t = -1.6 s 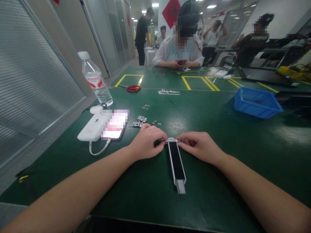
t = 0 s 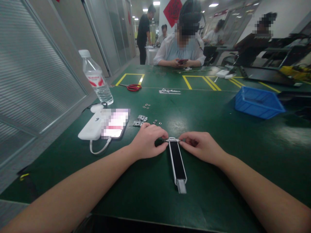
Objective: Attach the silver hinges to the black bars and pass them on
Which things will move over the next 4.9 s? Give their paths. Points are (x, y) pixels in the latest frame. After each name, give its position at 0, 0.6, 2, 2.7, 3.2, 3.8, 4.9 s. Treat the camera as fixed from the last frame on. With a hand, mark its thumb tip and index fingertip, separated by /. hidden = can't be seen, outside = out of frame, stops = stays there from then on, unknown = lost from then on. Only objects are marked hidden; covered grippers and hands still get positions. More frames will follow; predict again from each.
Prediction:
left hand: (166, 143)/(166, 141) (166, 143)/(166, 142) (161, 138)/(166, 134) (163, 137)/(166, 135) (165, 139)/(166, 137) (161, 140)/(166, 139) (162, 141)/(167, 140)

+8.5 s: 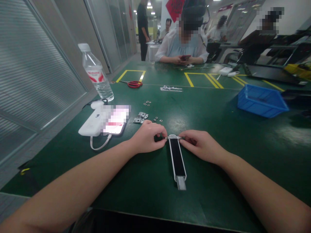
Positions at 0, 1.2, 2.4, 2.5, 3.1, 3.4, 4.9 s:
small silver nut: (161, 120) (161, 120) hidden hidden hidden hidden (183, 137)
left hand: (165, 141)/(165, 140) (166, 141)/(167, 139) (157, 131)/(164, 121) (157, 131)/(164, 124) (161, 131)/(168, 125) (171, 137)/(172, 126) (166, 140)/(167, 139)
right hand: (181, 141)/(177, 142) (180, 141)/(177, 141) (183, 142)/(177, 139) (184, 142)/(177, 139) (185, 138)/(180, 136) (181, 141)/(178, 138) (184, 140)/(182, 140)

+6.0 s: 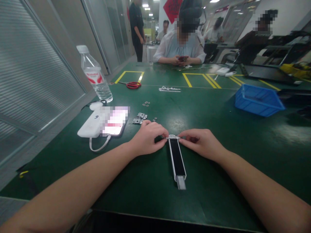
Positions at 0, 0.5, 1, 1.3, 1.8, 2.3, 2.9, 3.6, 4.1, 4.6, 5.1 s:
silver hinge plate: (137, 121) (137, 121) (137, 121) (137, 121) (137, 121) (137, 121) hidden hidden (140, 123) (153, 138) (155, 140)
left hand: (165, 140)/(166, 140) (166, 140)/(167, 140) (166, 139)/(167, 140) (166, 140)/(167, 139) (166, 140)/(167, 140) (159, 135)/(165, 126) (152, 128)/(157, 111) (138, 120)/(141, 107) (135, 121)/(142, 108) (150, 133)/(161, 127) (155, 137)/(157, 135)

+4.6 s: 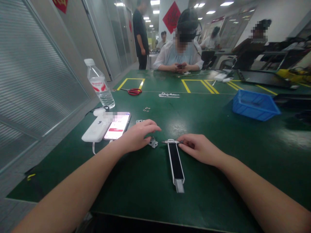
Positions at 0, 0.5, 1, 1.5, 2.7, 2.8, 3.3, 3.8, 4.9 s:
silver hinge plate: (153, 142) (154, 144) (156, 144) (158, 144) stops
silver hinge plate: (140, 121) (140, 121) (140, 121) (140, 121) (140, 121) (140, 121) (143, 123) (148, 125) (185, 138)
left hand: (150, 138)/(160, 132) (155, 141)/(157, 140) (159, 151)/(162, 143) (160, 151)/(164, 144) (162, 151)/(166, 143) (162, 151)/(165, 143) (143, 129)/(144, 113) (144, 127)/(150, 117) (165, 142)/(167, 139)
right hand: (180, 146)/(176, 146) (180, 145)/(178, 147) (180, 145)/(178, 147) (180, 145)/(178, 147) (179, 145)/(177, 147) (179, 145)/(177, 146) (179, 144)/(175, 141) (180, 143)/(176, 141) (186, 137)/(185, 132)

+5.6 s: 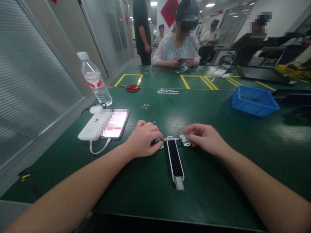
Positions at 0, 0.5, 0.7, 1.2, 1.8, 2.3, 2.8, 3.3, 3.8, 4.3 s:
left hand: (161, 142)/(162, 141) (162, 142)/(162, 141) (162, 141)/(162, 141) (162, 141)/(162, 141) (163, 141)/(162, 141) (163, 142)/(162, 142) (163, 142)/(162, 141) (162, 140)/(162, 138) (151, 130)/(154, 124) (152, 130)/(155, 129)
right hand: (187, 137)/(183, 133) (183, 139)/(182, 137) (181, 139)/(180, 138) (182, 139)/(177, 138) (180, 140)/(177, 141) (179, 140)/(177, 141) (179, 140)/(177, 141) (180, 140)/(177, 141) (183, 133)/(180, 135) (182, 135)/(180, 137)

